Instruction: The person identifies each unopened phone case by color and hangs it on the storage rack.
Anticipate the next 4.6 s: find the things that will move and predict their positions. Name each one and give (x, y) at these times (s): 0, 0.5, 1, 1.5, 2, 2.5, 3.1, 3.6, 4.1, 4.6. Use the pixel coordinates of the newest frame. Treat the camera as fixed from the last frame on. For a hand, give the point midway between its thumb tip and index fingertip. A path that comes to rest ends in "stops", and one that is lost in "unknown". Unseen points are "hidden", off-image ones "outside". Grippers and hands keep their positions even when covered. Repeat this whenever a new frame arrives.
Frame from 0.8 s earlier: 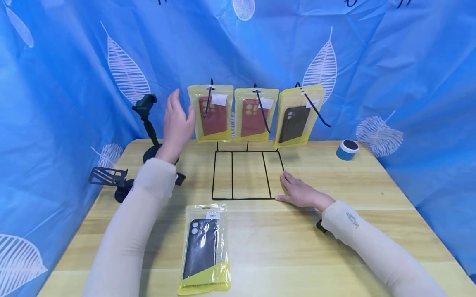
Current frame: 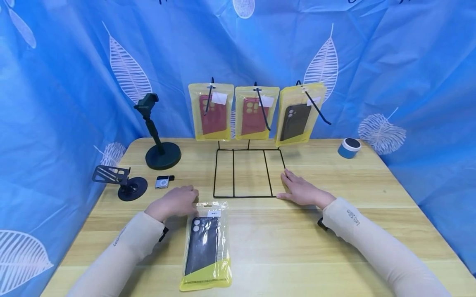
black phone case in yellow pouch: (206, 245) (206, 245) (207, 239) (217, 172) (209, 158) (206, 149) (208, 144) (210, 131) (212, 123) (213, 119)
left hand: (196, 212) (190, 213) (194, 203) (196, 158) (189, 129) (184, 117) (189, 112) (193, 100) (195, 93) (195, 90)

